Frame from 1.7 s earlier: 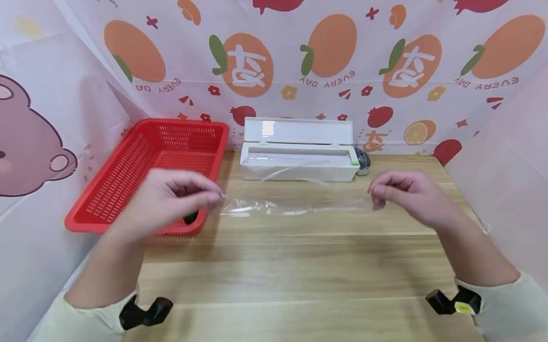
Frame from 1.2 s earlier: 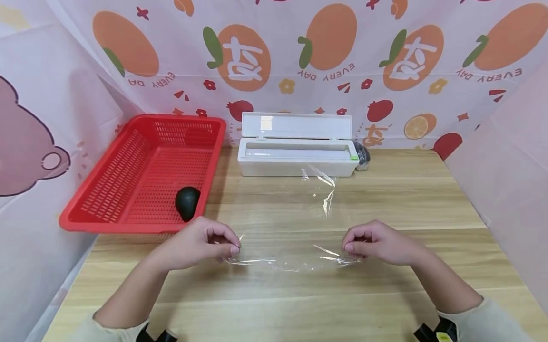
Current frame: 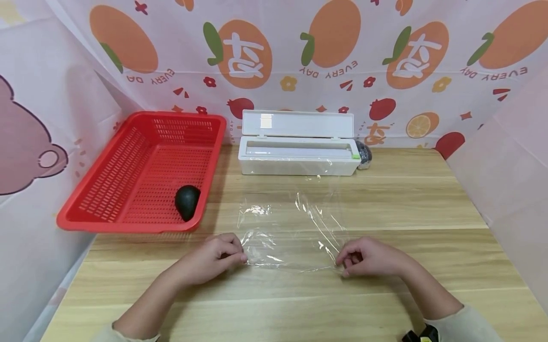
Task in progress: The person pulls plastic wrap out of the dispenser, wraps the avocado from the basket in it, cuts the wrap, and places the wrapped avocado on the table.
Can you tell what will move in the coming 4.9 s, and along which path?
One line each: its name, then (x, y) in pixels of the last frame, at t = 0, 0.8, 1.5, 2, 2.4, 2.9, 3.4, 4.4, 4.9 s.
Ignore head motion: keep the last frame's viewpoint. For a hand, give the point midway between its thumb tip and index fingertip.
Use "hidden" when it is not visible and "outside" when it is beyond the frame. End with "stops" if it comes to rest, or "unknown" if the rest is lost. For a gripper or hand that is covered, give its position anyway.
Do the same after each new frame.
dark green avocado: (188, 201) (188, 201) (188, 201) (189, 204) (189, 202) (189, 164) (273, 202) (297, 233) (295, 238)
left hand: (230, 267) (224, 248) (180, 194) (180, 205) (179, 205) (185, 164) (264, 205) (284, 232) (287, 237)
right hand: (327, 273) (331, 283) (330, 278) (329, 276) (330, 277) (327, 278) (327, 279) (323, 277) (304, 271)

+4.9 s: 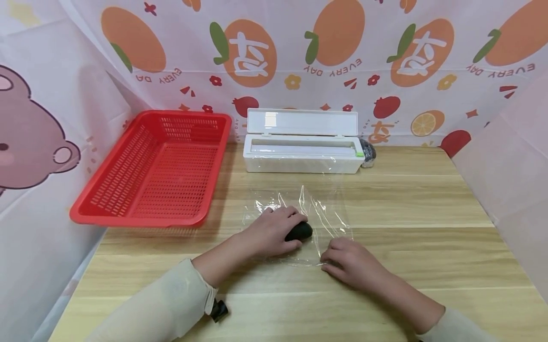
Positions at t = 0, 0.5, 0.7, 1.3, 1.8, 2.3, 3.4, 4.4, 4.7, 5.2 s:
clear plastic wrap sheet: (304, 209) (299, 202) (298, 200) (297, 196) (295, 198) (296, 197) stops
dark green avocado: (299, 232) (298, 233) (298, 233) (292, 224) (290, 226) (291, 224) (291, 218) (296, 216) stops
left hand: (291, 233) (294, 236) (290, 234) (285, 221) (263, 223) (265, 214) (275, 208) (285, 212) stops
right hand: (307, 267) (307, 243) (307, 232) (282, 226) (281, 223) (282, 221) (282, 214) (287, 213) (288, 212) (294, 208)

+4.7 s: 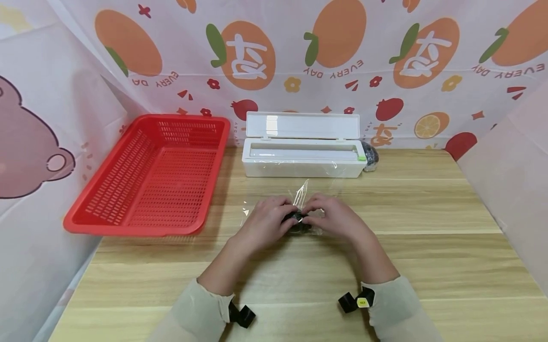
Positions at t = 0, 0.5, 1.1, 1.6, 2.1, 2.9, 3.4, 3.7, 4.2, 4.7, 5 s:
dark green avocado: (298, 221) (300, 222) (295, 220) (296, 218) (296, 216) (294, 213) (294, 212) (293, 211) (292, 209) stops
left hand: (284, 217) (284, 217) (284, 218) (283, 218) (281, 216) (270, 205) (277, 212) (276, 213) (277, 209) (275, 203) (276, 200)
right hand: (288, 219) (294, 214) (286, 218) (283, 218) (282, 216) (281, 214) (281, 213) (281, 212) (285, 198) (282, 205) (281, 205)

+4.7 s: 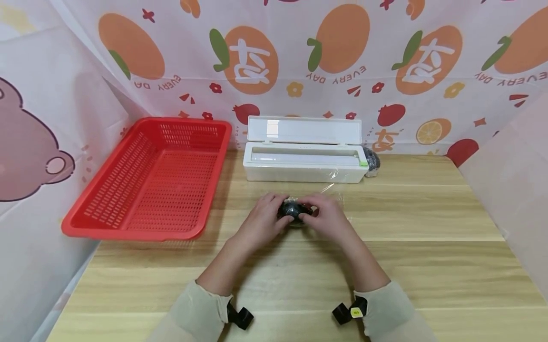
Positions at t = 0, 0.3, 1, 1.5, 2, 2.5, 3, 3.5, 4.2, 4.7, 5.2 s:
dark green avocado: (294, 211) (293, 211) (295, 207) (295, 206) (293, 204) (294, 204) (296, 202) (295, 200) stops
left hand: (276, 207) (278, 205) (280, 207) (278, 204) (274, 202) (281, 203) (279, 202) (279, 199) (277, 194) (283, 200) (282, 196)
right hand: (283, 210) (282, 210) (289, 196) (294, 197) (283, 204) (285, 202) (298, 193) (293, 193) stops

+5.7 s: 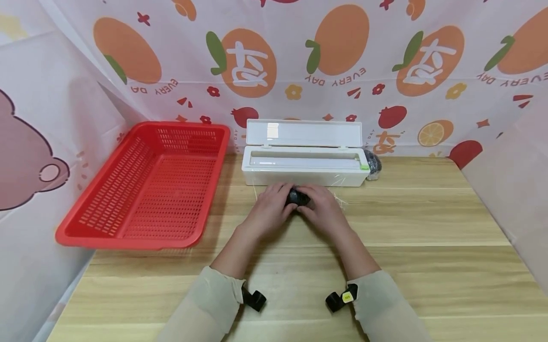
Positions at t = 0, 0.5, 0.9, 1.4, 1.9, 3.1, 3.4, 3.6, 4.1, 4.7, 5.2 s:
clear plastic wrap sheet: (299, 189) (297, 187) (298, 186) (297, 187) (295, 187) (298, 185) (298, 187) (298, 187) (300, 186) (310, 188) (309, 189)
left hand: (281, 195) (278, 196) (277, 191) (277, 190) (273, 185) (280, 185) (275, 183) (268, 183) (279, 185) (284, 188) (283, 188)
right hand: (283, 199) (284, 196) (286, 190) (286, 188) (283, 191) (285, 188) (288, 187) (287, 188) (288, 188) (307, 183) (301, 185)

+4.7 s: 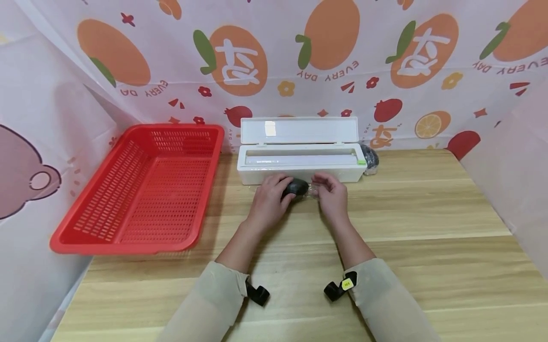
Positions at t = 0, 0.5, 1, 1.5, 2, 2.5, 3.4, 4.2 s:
right hand: (303, 181) (297, 183) (293, 186) (295, 186) (302, 181) (309, 179) (335, 159) (334, 161)

